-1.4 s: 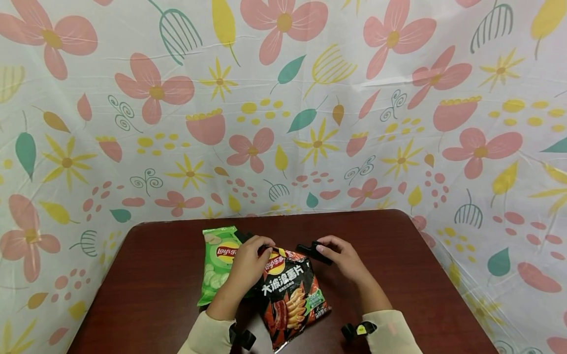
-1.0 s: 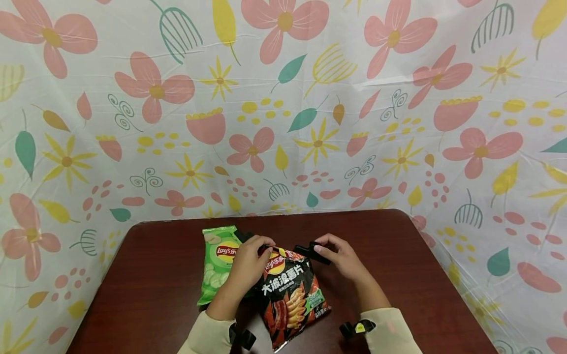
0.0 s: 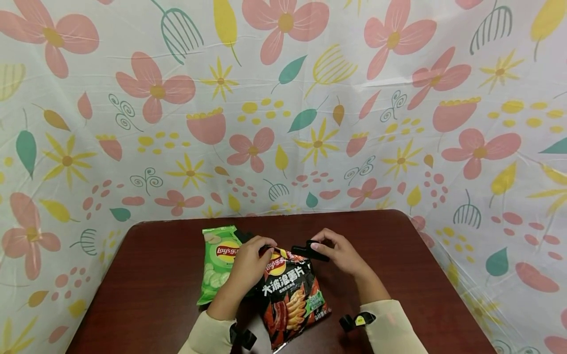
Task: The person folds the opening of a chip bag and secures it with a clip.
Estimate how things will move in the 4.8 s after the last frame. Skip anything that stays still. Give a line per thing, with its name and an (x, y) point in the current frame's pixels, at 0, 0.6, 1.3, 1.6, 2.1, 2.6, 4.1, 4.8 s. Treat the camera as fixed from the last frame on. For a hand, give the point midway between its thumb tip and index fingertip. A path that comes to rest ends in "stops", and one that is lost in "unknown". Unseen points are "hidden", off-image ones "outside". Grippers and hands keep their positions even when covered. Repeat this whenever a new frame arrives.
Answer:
black bag clip: (311, 252) (308, 252) (305, 252) (303, 252) (300, 253) (296, 254) stops
left hand: (285, 247) (286, 248) (286, 247) (286, 247) (286, 247) (287, 248) (286, 245) (276, 237)
right hand: (321, 245) (318, 244) (315, 244) (313, 245) (310, 246) stops

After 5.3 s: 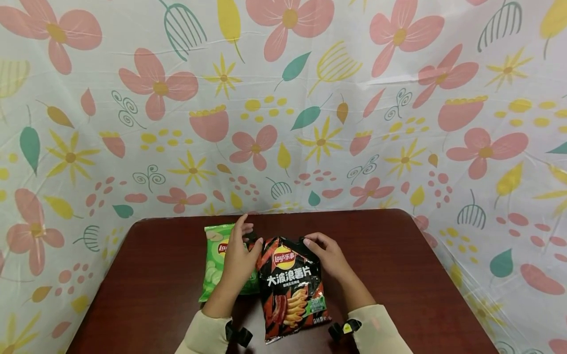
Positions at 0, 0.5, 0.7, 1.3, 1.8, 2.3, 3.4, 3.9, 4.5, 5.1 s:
black Lay's chip bag: (291, 287) (293, 278) (293, 276) (295, 273) (295, 271) (295, 271) (295, 269) (292, 266) (290, 262) (291, 259)
black bag clip: (300, 248) (305, 242) (306, 240) (309, 237) (309, 236) (309, 236) (310, 234) (307, 233) (305, 230) (304, 228)
left hand: (265, 225) (261, 227) (263, 231) (274, 242) (277, 246) (279, 249) (284, 252) (283, 250) (279, 247) (277, 244)
right hand: (314, 240) (319, 235) (320, 234) (324, 232) (324, 231) (325, 230) (325, 232) (321, 243) stops

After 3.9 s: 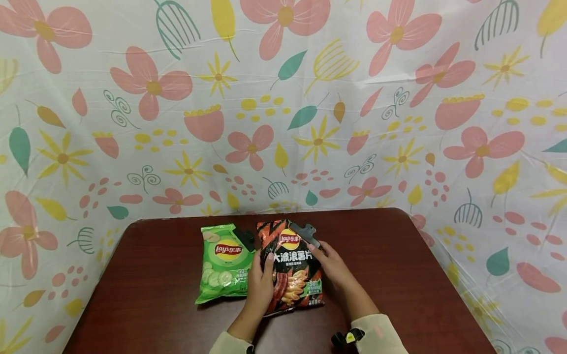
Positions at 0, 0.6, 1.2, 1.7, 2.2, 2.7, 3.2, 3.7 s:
black Lay's chip bag: (290, 266) (287, 263) (289, 259) (292, 258) stops

